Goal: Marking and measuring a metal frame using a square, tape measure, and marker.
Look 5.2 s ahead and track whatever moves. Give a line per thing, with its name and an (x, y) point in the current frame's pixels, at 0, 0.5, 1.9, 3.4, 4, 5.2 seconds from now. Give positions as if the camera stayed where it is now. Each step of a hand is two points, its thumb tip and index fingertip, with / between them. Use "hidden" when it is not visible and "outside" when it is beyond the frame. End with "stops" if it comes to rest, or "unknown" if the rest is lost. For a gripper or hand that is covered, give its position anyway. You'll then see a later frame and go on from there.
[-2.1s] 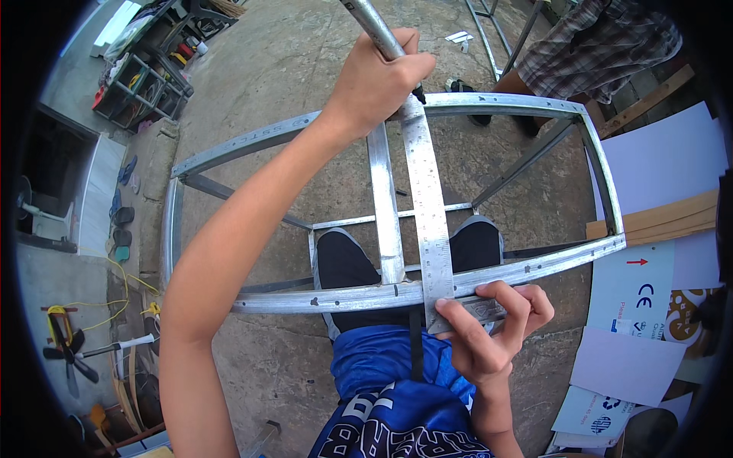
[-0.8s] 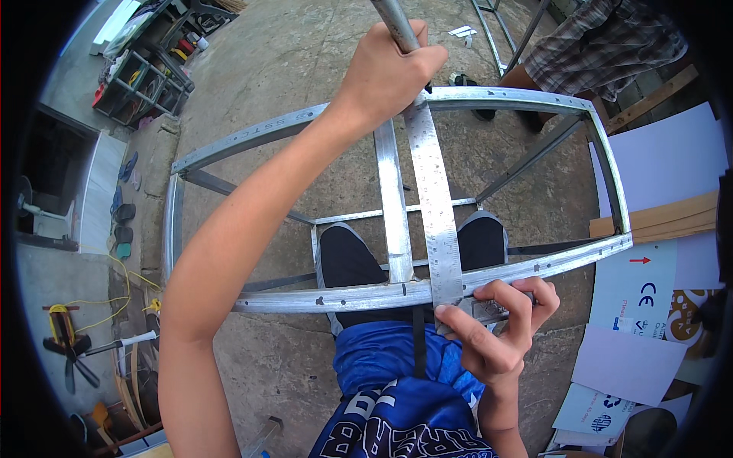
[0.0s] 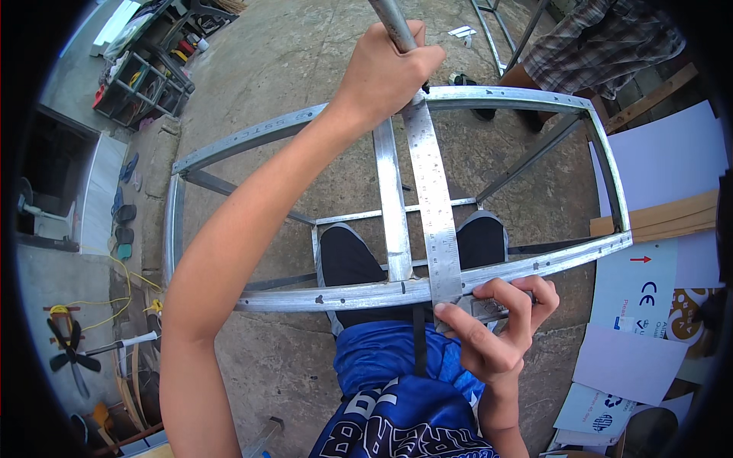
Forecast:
silver marker with black tip: (401, 35) (405, 34) (396, 28) (342, 37) (296, 63) (297, 55)
steel try square: (439, 223) (439, 224) (436, 220) (386, 223) (325, 231) (330, 229)
left hand: (429, 58)/(404, 69) (430, 58)/(403, 68) (429, 51)/(404, 64) (398, 46)/(370, 58) (349, 63)/(323, 79) (350, 61)/(324, 77)
right hand: (447, 326)/(442, 317) (445, 327)/(443, 318) (442, 328)/(441, 315) (394, 326)/(388, 319) (349, 333)/(353, 319) (351, 337)/(356, 319)

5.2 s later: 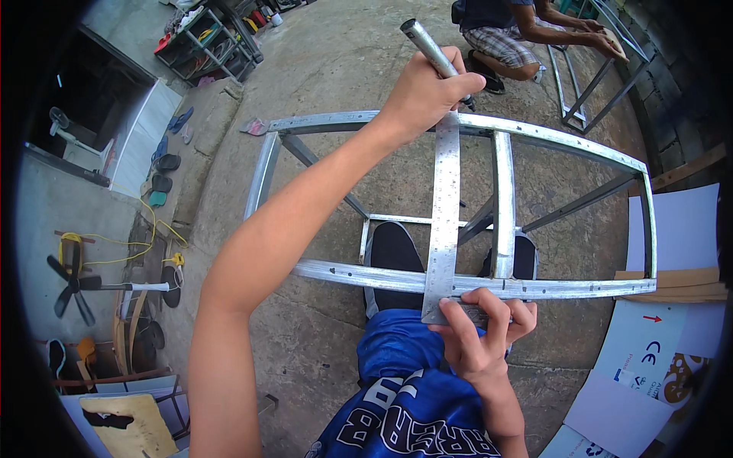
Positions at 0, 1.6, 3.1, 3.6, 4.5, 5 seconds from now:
silver marker with black tip: (440, 62) (445, 62) (430, 54) (431, 64) (430, 58) (385, 16)
steel try square: (444, 223) (442, 228) (401, 224) (401, 224) (405, 222) (363, 210)
left hand: (485, 84)/(459, 90) (469, 90)/(444, 92) (460, 87)/(433, 88) (453, 87)/(426, 90) (452, 83)/(425, 87) (437, 46)/(396, 51)
right hand: (430, 326)/(443, 308) (433, 323)/(439, 314) (393, 325)/(399, 305) (393, 326)/(398, 304) (401, 328)/(397, 307) (368, 315)/(363, 299)

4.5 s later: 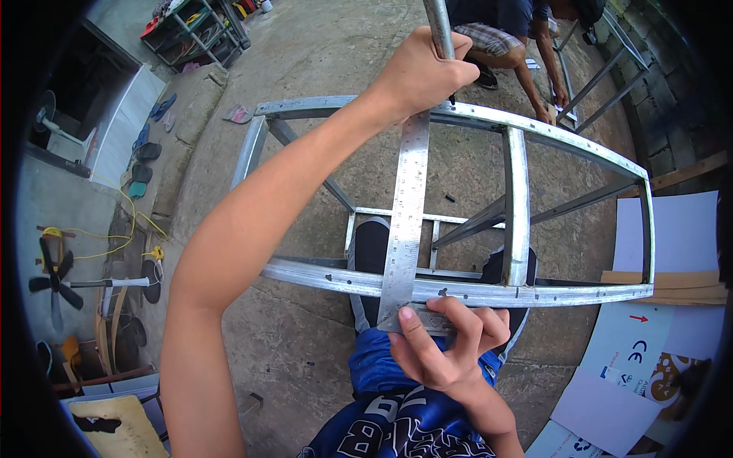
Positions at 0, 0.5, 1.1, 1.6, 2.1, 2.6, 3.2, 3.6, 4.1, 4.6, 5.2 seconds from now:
silver marker with black tip: (443, 44) outside (376, 20) (320, 47) (354, 50) (353, 51) (346, 48) (353, 49) (376, 57) (354, 47) (261, 21)
steel try square: (407, 221) (361, 206) (327, 206) (329, 202) (347, 210) (351, 211) (354, 210) (349, 212) (346, 216) (345, 210) (297, 202)
left hand: (464, 72)/(436, 73) (454, 31)/(408, 31) (437, 34)/(398, 38) (374, 53)/(339, 62) (401, 67)/(374, 73) (400, 66)/(373, 73) (384, 70)/(358, 77) (382, 66)/(354, 73) (390, 77)/(363, 78) (380, 66)/(352, 72) (299, 25)/(274, 44)
right hand: (400, 336)/(399, 316) (365, 322)/(362, 307) (337, 318)/(330, 301) (337, 323)/(331, 305) (359, 328)/(355, 312) (363, 329)/(363, 314) (358, 330)/(358, 318) (354, 334)/(357, 318) (352, 333)/(356, 323) (352, 332)/(355, 323) (319, 319)/(308, 312)

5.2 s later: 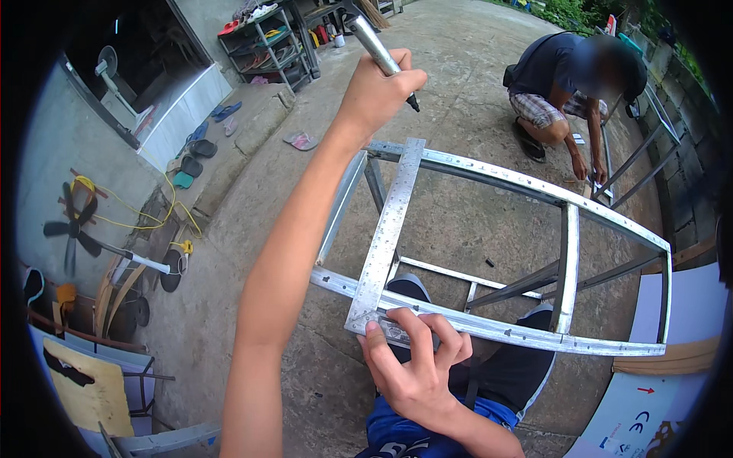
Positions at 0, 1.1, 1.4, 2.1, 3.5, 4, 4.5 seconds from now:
silver marker with black tip: (386, 63) (362, 100) (367, 103) (382, 99) stops
steel try square: (387, 237) (336, 228) (337, 229) (355, 238) stops
left hand: (418, 79)/(394, 89) (399, 103)/(377, 118) (401, 110)/(380, 124) (408, 102)/(396, 125) (413, 110)/(392, 131) (410, 119)/(384, 126) (408, 122)/(382, 125)
right hand: (381, 347)/(377, 338) (334, 327)/(330, 312) (353, 338)/(344, 314) (378, 349)/(369, 327) (366, 336)/(351, 305) stops

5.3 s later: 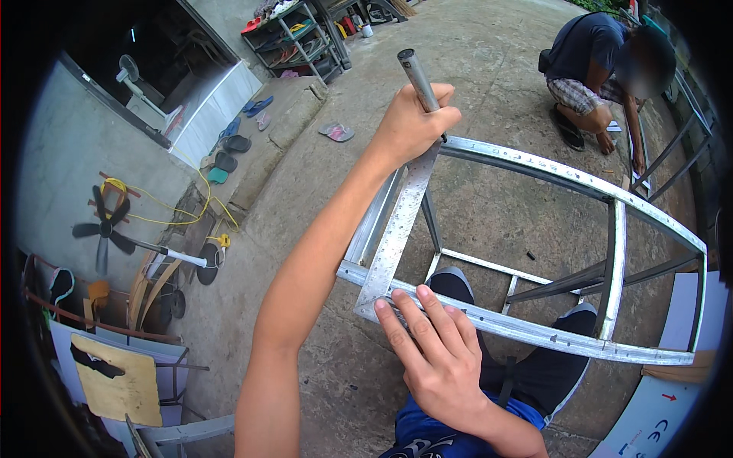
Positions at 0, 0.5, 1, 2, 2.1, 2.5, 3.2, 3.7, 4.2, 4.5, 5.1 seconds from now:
silver marker with black tip: (426, 96) (368, 85) (388, 86) (387, 88) (378, 86) (343, 93) (441, 144) (329, 222) (359, 309) (364, 322) (378, 331)
steel try square: (397, 231) (402, 221) (449, 292) (654, 353) (617, 348) (466, 370) (482, 307) (465, 363) (447, 378) (445, 361) (457, 367)
left hand: (450, 115)/(424, 117) (402, 91)/(391, 108) (427, 102)/(407, 114) (424, 100)/(401, 114) (425, 93)/(400, 113) (386, 67)/(402, 94) (365, 68)/(389, 79) (313, 155)/(316, 155) (361, 303)/(350, 297) (365, 321)/(350, 310) (369, 323)/(361, 315)
right hand: (405, 341)/(392, 306) (402, 337)/(390, 313) (450, 429)/(437, 429) (547, 451)/outside (526, 455)/outside (506, 438)/(495, 431) (540, 355)/(527, 343) (514, 380)/(509, 376) (478, 381)/(472, 377) (477, 362)/(476, 359) (491, 370)/(488, 365)

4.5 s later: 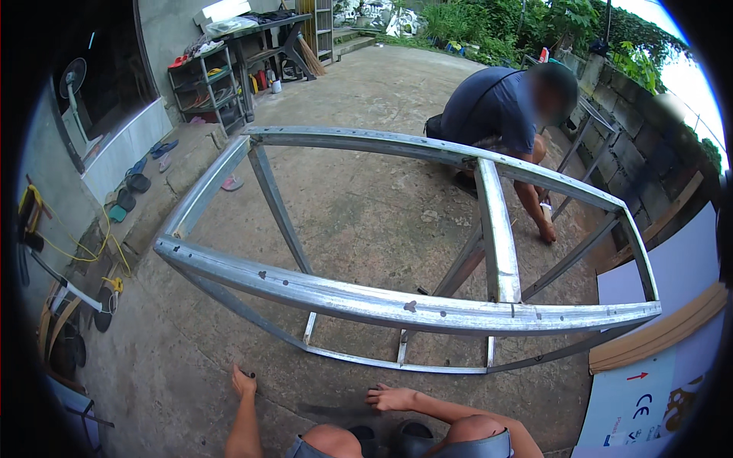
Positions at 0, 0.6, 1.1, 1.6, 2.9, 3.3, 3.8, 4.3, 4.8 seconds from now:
silver marker with black tip: (249, 374) (264, 384) (263, 389) stops
steel try square: (344, 411) (358, 415) (361, 417) (361, 417) (361, 417) (361, 417) (361, 417) (361, 417) hidden
welded galvanized tube frame: (421, 263) (421, 263) (429, 267) (422, 258) (289, 221) (300, 207) (439, 252) (447, 295) (436, 299)
left hand: (253, 376)/(236, 364) (258, 378)/(249, 370) (222, 291)/(238, 289) (213, 293)/(235, 314) (62, 91)/(70, 83) unknown
right hand: (384, 409)/(383, 407) (404, 416)/(398, 410) (579, 365)/(570, 345) (587, 346)/(565, 339) (453, 355)/(473, 335) (483, 313)/(483, 335) (633, 338)/(625, 362) (619, 351)/(615, 364) (605, 345)/(606, 364)

